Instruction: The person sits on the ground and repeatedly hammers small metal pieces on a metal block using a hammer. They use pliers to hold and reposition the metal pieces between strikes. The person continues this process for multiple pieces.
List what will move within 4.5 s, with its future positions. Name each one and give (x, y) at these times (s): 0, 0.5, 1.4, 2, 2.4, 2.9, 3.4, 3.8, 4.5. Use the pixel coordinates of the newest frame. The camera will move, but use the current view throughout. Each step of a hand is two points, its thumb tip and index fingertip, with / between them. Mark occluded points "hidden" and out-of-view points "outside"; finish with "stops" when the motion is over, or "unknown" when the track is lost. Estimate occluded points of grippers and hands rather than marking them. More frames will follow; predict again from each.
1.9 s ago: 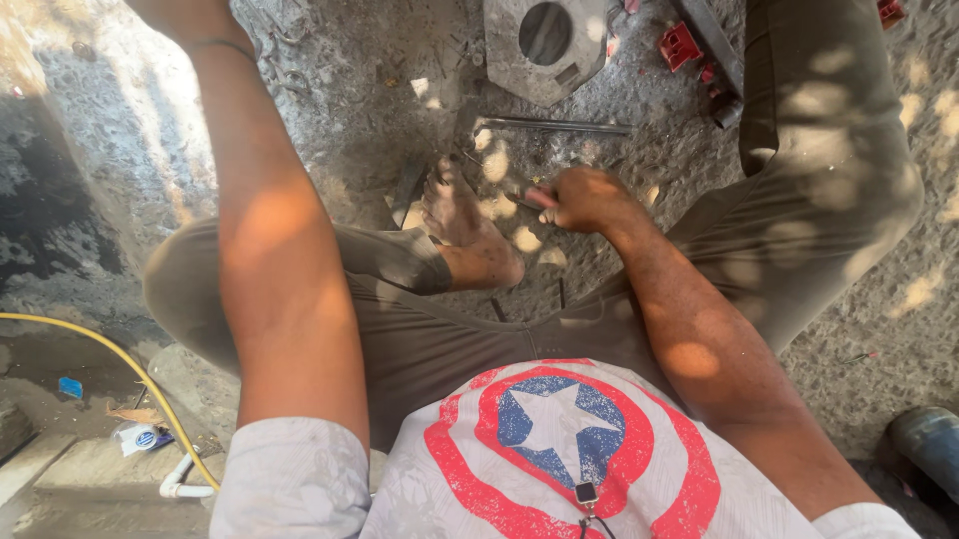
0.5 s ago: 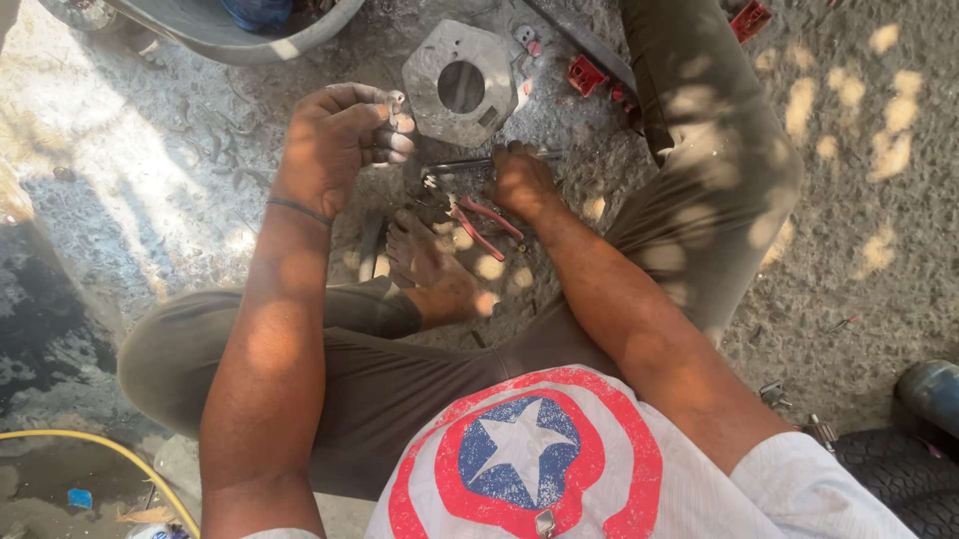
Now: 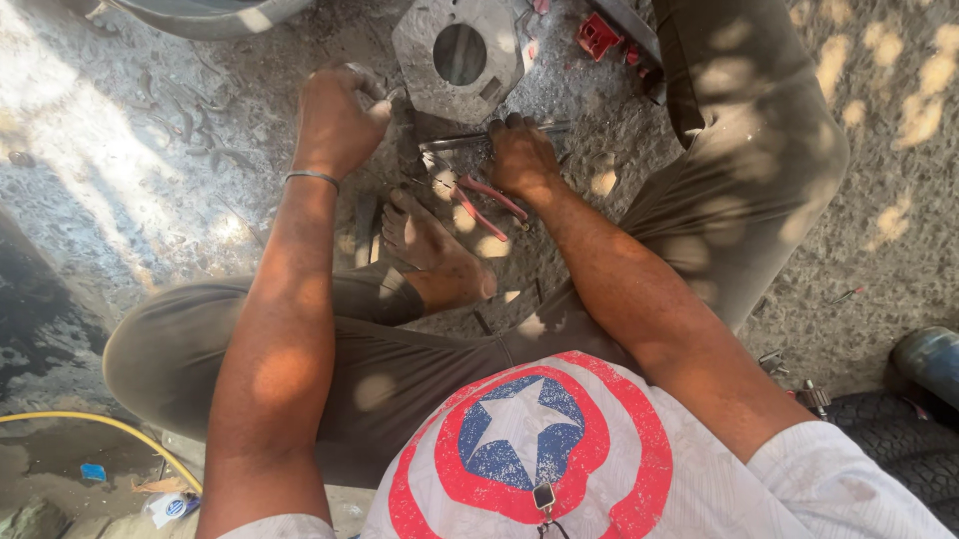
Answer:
metal-handled hammer: (474, 141) (472, 140) (492, 111) (491, 86) (481, 90) (482, 88) (483, 98) (483, 84) (486, 82)
small metal piece: (394, 96) (393, 91) (417, 39) (418, 45) (414, 44) (413, 48) (417, 47) (423, 46) (422, 39)
left hand: (384, 103)/(375, 98) (385, 97)/(380, 103) (410, 34)/(408, 32) (419, 43)/(413, 44) (421, 52)/(416, 44) (421, 46)/(410, 35) (422, 56)/(421, 49) (424, 48)/(421, 56) (429, 51)/(420, 46)
right hand: (485, 170)/(496, 133) (484, 162)/(493, 132) (509, 145)/(519, 169) (503, 107)/(512, 138) (492, 109)/(500, 134) (487, 104)/(502, 132) (491, 120)/(506, 143) (490, 108)/(504, 130) (498, 107)/(507, 140)

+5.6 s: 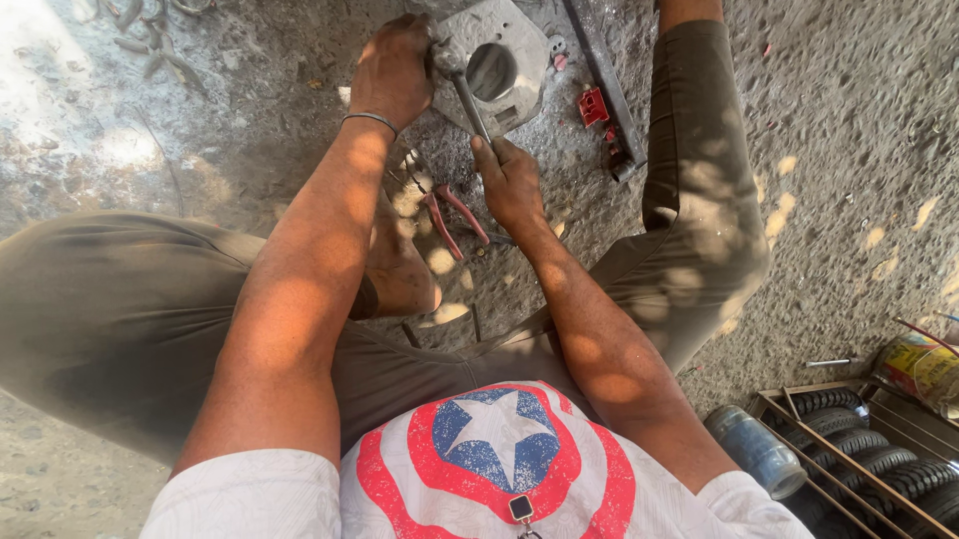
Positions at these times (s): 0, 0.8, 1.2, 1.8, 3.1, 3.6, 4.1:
metal-handled hammer: (474, 115) (503, 100) (483, 114) (492, 112) (474, 179) stops
left hand: (432, 49)/(431, 24) (438, 48)/(431, 35) (432, 50)/(430, 31) (421, 11)/(417, 5) unknown
right hand: (477, 140)/(480, 172) (503, 134)/(492, 163) (483, 134)/(480, 172) (488, 136)/(483, 171) (500, 80)/(511, 79) (487, 96)/(495, 96) (495, 87)/(503, 84)

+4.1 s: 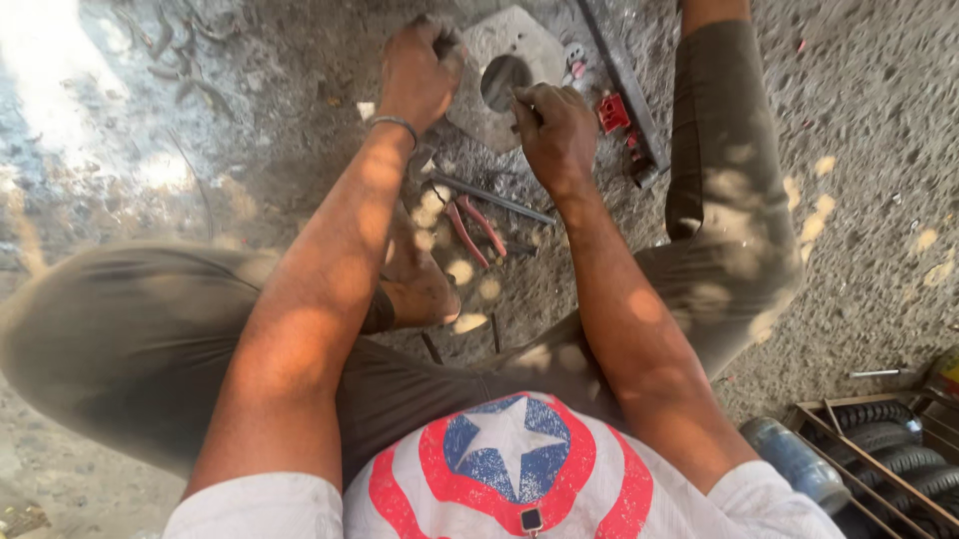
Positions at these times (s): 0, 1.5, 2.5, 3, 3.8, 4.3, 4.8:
red-handled pliers: (469, 223) (469, 223) (469, 223) (469, 223) (451, 222) (511, 184) (502, 168)
small metal piece: (451, 39) (452, 47) (510, 72) (493, 62) (468, 46) (473, 61) (449, 85)
left hand: (469, 38)/(459, 33) (467, 48)/(462, 44) (504, 80)/(501, 82) (485, 48)/(489, 46) (485, 52)/(487, 43) (479, 62)/(478, 48) (444, 82)/(443, 70)
right hand: (512, 96)/(520, 93) (521, 92)/(528, 94) (523, 84)/(527, 79) (462, 198)/(469, 194) (451, 231)/(450, 185) (496, 225)/(495, 221) (474, 199)/(492, 203)

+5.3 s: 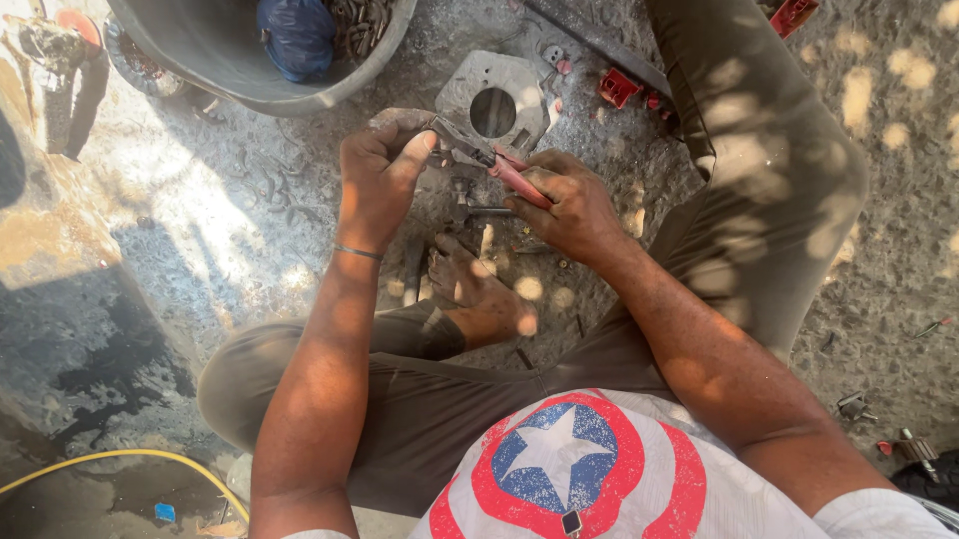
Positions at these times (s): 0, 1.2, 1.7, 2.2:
left hand: (433, 138)/(436, 128) (425, 135)/(432, 129) (428, 140)/(429, 143) (432, 150)/(426, 148)
right hand: (508, 205)/(516, 188) (505, 214)/(517, 207) (513, 205)/(522, 189) (522, 220)/(532, 206)

